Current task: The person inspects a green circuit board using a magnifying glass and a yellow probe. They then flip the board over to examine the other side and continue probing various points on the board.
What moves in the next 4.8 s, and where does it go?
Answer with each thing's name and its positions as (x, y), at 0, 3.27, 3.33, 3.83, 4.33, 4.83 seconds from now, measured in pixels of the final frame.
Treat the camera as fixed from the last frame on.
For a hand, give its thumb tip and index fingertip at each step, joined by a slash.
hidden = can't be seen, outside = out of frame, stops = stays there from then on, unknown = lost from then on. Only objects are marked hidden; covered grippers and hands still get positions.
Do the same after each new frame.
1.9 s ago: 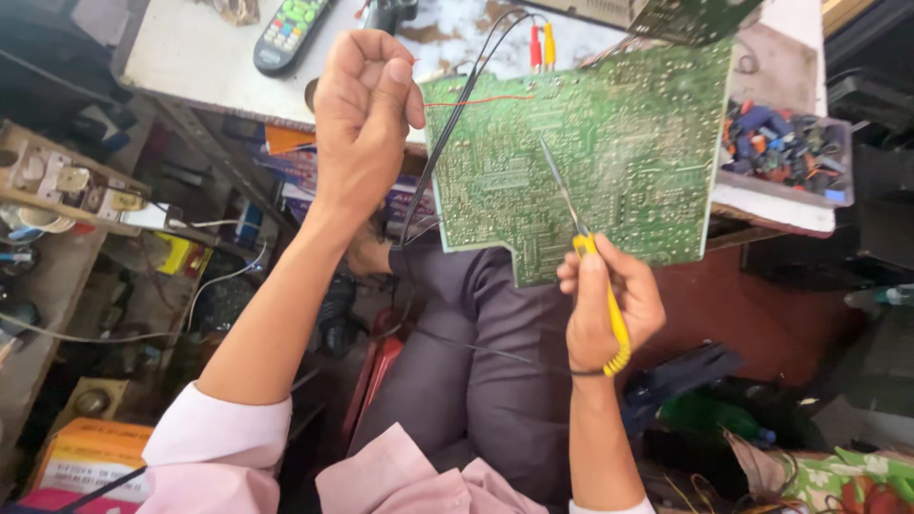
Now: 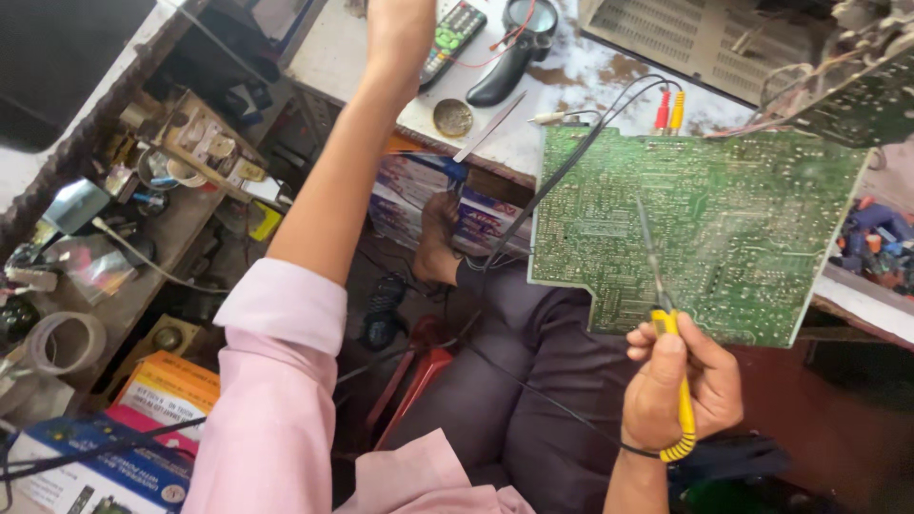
yellow soldering iron: (668, 336) (355, 53) stops
thin red wire: (493, 54) (477, 68) stops
black AV cable with red and yellow plugs: (547, 186) (547, 186) (547, 186) (547, 186) (547, 186) (504, 129)
right hand: (674, 332)/(682, 319) (554, 415)/(545, 412) (548, 418)/(541, 415) (534, 419)/(532, 415) (562, 401)/(558, 394) (535, 384)/(534, 382)

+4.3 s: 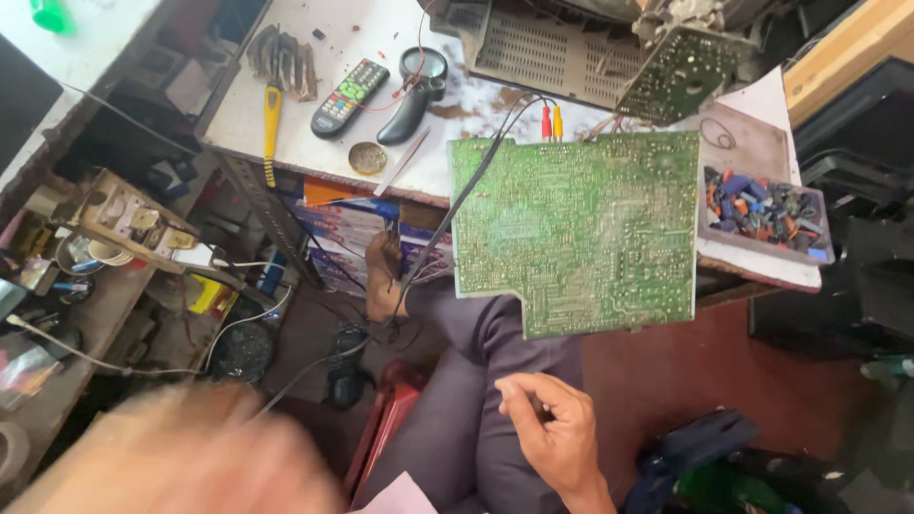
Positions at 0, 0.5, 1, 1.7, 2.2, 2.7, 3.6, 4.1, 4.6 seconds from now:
black magnifying glass: (416, 93) (416, 93) (417, 78) (410, 82) (407, 118) (344, 169) (217, 271) (267, 268) (363, 264)
metal tweezers: (403, 161) (403, 161) (403, 161) (403, 161) (403, 161) (403, 161) hidden hidden (494, 352)
black AV cable with red and yellow plugs: (457, 204) (412, 150) (421, 193) stops
left hand: outside/(189, 434) (401, 170)/(391, 175) (414, 118)/(398, 108) (394, 79)/(404, 92) (413, 168)/(392, 108) unknown
right hand: (508, 390)/(504, 384) (484, 383)/(484, 382) (476, 383)/(477, 379) (476, 382)/(479, 379) (472, 378)/(474, 376) (468, 373)/(471, 370) (401, 144)/(415, 135) (387, 127)/(401, 118) (504, 340)/(476, 330)

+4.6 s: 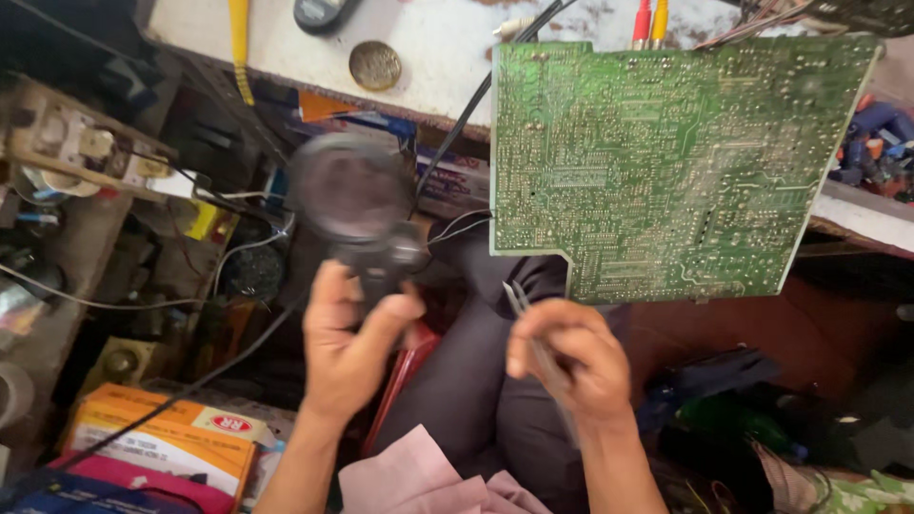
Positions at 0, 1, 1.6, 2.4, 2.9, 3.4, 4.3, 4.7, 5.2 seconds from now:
black magnifying glass: (374, 250) (551, 302) (559, 314) (554, 315) (553, 312) (552, 310) (552, 307) stops
metal tweezers: (540, 350) (601, 315) (599, 354) (590, 354) (588, 351) (589, 349) (585, 344) stops
left hand: (410, 302)/(392, 267) (554, 357)/(534, 309) (557, 366)/(539, 321) (550, 369)/(533, 321) (548, 365)/(530, 316) (547, 363)/(529, 315) (548, 360)/(529, 315) stops
right hand: (553, 334)/(518, 319) (572, 295)/(584, 284) (564, 298)/(588, 269) (557, 304)/(583, 270) (557, 304)/(577, 268) (556, 303)/(580, 264) (547, 294)/(566, 262) stops

